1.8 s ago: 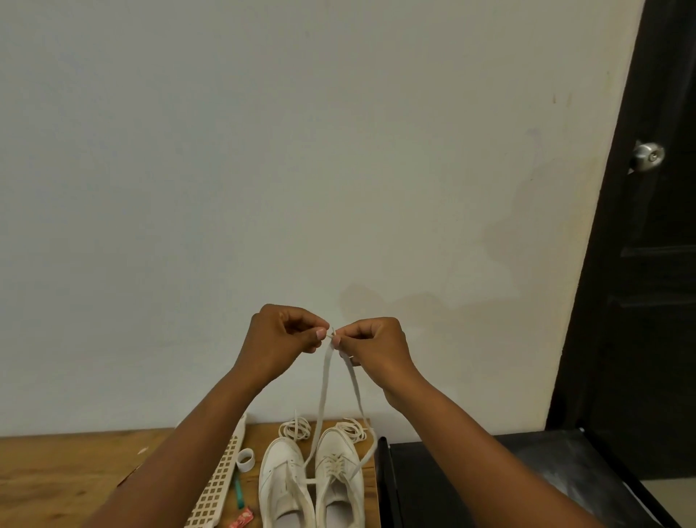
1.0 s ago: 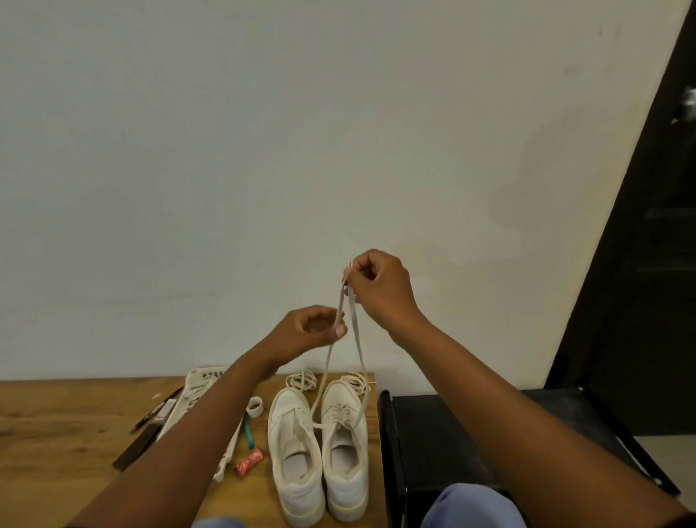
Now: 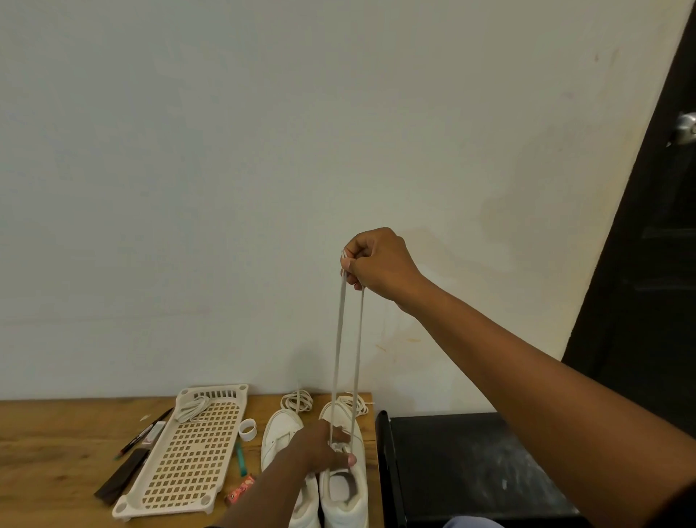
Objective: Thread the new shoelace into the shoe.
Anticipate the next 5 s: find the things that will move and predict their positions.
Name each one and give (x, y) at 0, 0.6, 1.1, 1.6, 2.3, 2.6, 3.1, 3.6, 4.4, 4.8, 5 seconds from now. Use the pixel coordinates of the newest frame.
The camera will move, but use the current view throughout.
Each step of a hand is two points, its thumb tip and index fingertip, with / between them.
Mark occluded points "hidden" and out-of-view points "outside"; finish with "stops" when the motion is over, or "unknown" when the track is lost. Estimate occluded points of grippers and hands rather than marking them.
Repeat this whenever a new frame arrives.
white flat shoelace: (346, 365) (342, 361) (341, 363) (350, 396) (341, 443) (338, 441) (335, 433) stops
left hand: (361, 460)/(347, 439) (358, 463)/(344, 441) (359, 460)/(349, 440) (323, 396)/(335, 417) (339, 446)/(330, 444) (332, 430)/(328, 437) (333, 395)/(342, 407) (339, 423)/(334, 425) (331, 421)/(326, 429) (328, 419)/(328, 430) (326, 412)/(324, 429)
right hand: (358, 264)/(353, 270) (348, 259)/(339, 263) (343, 257)/(336, 260) (345, 314)/(342, 315) (346, 442)/(358, 444) (347, 432)/(347, 435) (329, 419)/(329, 431) (336, 414)/(343, 410) (342, 433)/(328, 423) (333, 438)/(331, 427) (332, 411)/(337, 419)

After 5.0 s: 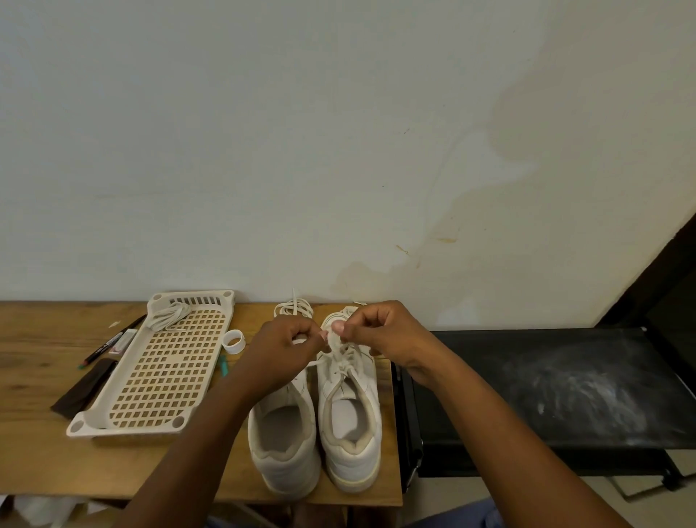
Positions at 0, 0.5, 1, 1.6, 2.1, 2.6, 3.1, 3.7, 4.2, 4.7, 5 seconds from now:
white flat shoelace: (339, 357) (342, 355) (343, 350) (341, 366) (346, 365) (345, 371) (344, 370) (342, 352) (340, 353) (339, 347) (339, 340)
left hand: (327, 328)/(324, 349) (325, 339)/(314, 354) (305, 344)/(288, 357) (322, 371)/(329, 361) (314, 367)/(313, 366) (333, 375)/(332, 365) (327, 370)/(320, 368) (331, 326)/(342, 324) (337, 336)/(327, 308) (343, 347)/(329, 306) (345, 342)/(332, 298)
right hand: (336, 327)/(342, 337) (348, 300)/(360, 333) (432, 262)/(431, 275) (361, 370)/(349, 363) (390, 364)/(396, 365) (371, 383)/(370, 376) (374, 381)/(370, 379) (348, 324)/(339, 324) (340, 345)/(338, 313) (340, 353)/(337, 307) (338, 352)/(341, 304)

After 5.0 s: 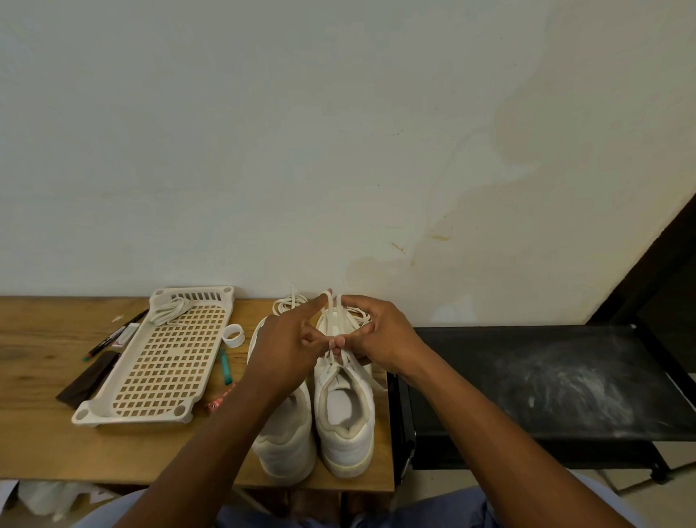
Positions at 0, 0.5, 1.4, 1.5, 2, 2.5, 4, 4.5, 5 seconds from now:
white flat shoelace: (335, 332) (338, 357) (338, 338) (339, 341) (341, 352) (345, 351) (341, 351) stops
left hand: (341, 333)/(328, 291) (338, 346)/(324, 274) (331, 331)/(329, 309) (332, 335)/(335, 329) (334, 350)/(339, 333) (347, 342)/(337, 349) (328, 330)/(324, 346) (324, 332)/(329, 326) (323, 342)/(329, 337)
right hand: (333, 343)/(337, 298) (333, 345)/(340, 347) (338, 353)/(335, 334) (338, 349)/(334, 333) (344, 345)/(340, 342) (345, 348)/(347, 343) (343, 350)/(344, 339) (355, 356)/(352, 345) (351, 362)/(350, 350)

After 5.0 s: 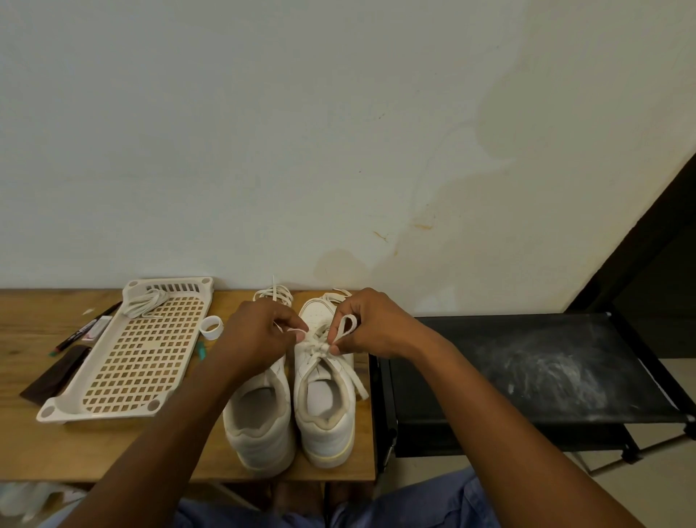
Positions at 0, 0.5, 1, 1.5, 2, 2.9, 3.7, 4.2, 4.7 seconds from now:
white flat shoelace: (321, 347) (318, 348) (318, 351) (320, 354) (326, 362) (319, 354) stops
left hand: (303, 332)/(309, 327) (303, 307)/(298, 315) (287, 322)/(280, 329) (287, 314)/(278, 325) (321, 320)/(297, 337) (307, 346)/(309, 331) (316, 333)/(311, 333) (308, 328)/(304, 325) (297, 310)/(296, 309)
right hand: (331, 352)/(330, 340) (331, 360)/(332, 348) (332, 367)/(333, 358) (339, 372)/(338, 368) (359, 364)/(351, 352) (326, 389)/(348, 369) (330, 366)/(338, 365) (331, 370)/(340, 372) (329, 354)/(342, 363)

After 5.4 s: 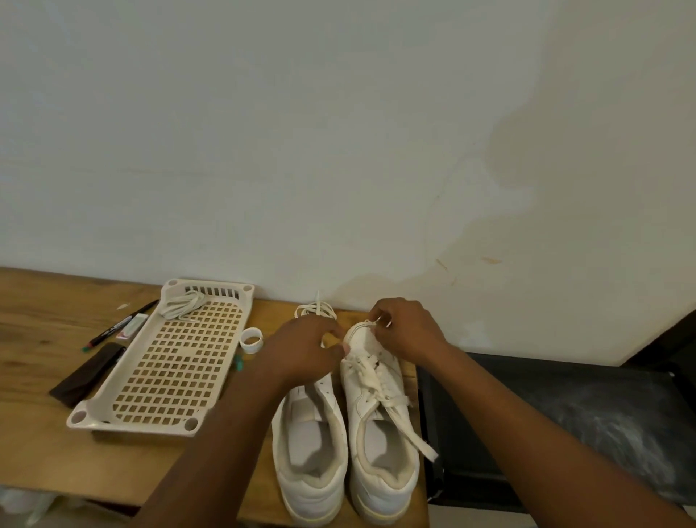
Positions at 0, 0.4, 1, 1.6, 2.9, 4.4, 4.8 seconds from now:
white flat shoelace: (183, 305) (183, 305) (181, 306) (259, 279) (253, 367) (298, 362) (230, 360)
left hand: (344, 341)/(344, 329) (298, 327)/(292, 325) (248, 328)/(243, 337) (263, 295)/(263, 292) (286, 298)/(294, 308) (290, 357)/(290, 359) (302, 359)/(290, 354)
right hand: (376, 326)/(369, 322) (290, 292)/(286, 289) (211, 304)/(201, 307) (276, 294)/(283, 291) (288, 309)/(286, 300) (322, 360)/(319, 350) (328, 360)/(313, 360)

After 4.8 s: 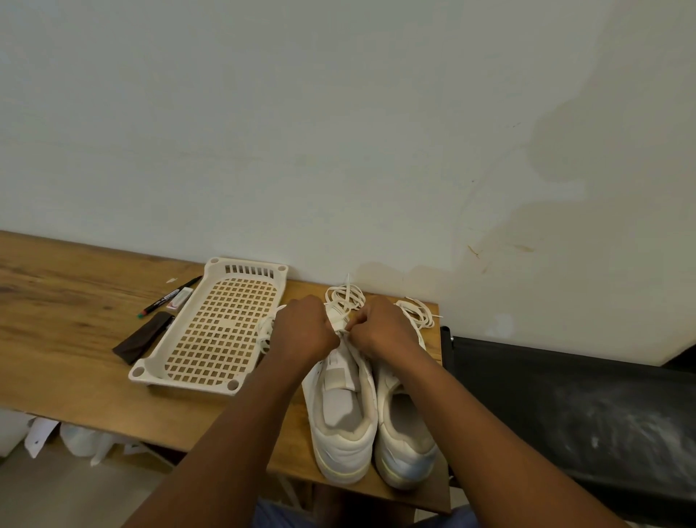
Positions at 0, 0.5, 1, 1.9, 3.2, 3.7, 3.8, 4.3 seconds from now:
white flat shoelace: (268, 330) (267, 329) (270, 332) (269, 328) (341, 312) (275, 323) (275, 322) (338, 330)
left hand: (333, 335)/(322, 329) (336, 330)/(324, 333) (328, 324)/(326, 331) (331, 327)/(334, 326) (342, 325)/(325, 338) (358, 346)/(353, 319) stops
right hand: (356, 337)/(343, 336) (350, 336)/(347, 338) (350, 326)/(356, 335) (352, 329)/(350, 331) (361, 339)/(350, 327) (362, 319)/(361, 322) (365, 284)/(361, 288) (354, 335)/(360, 327)

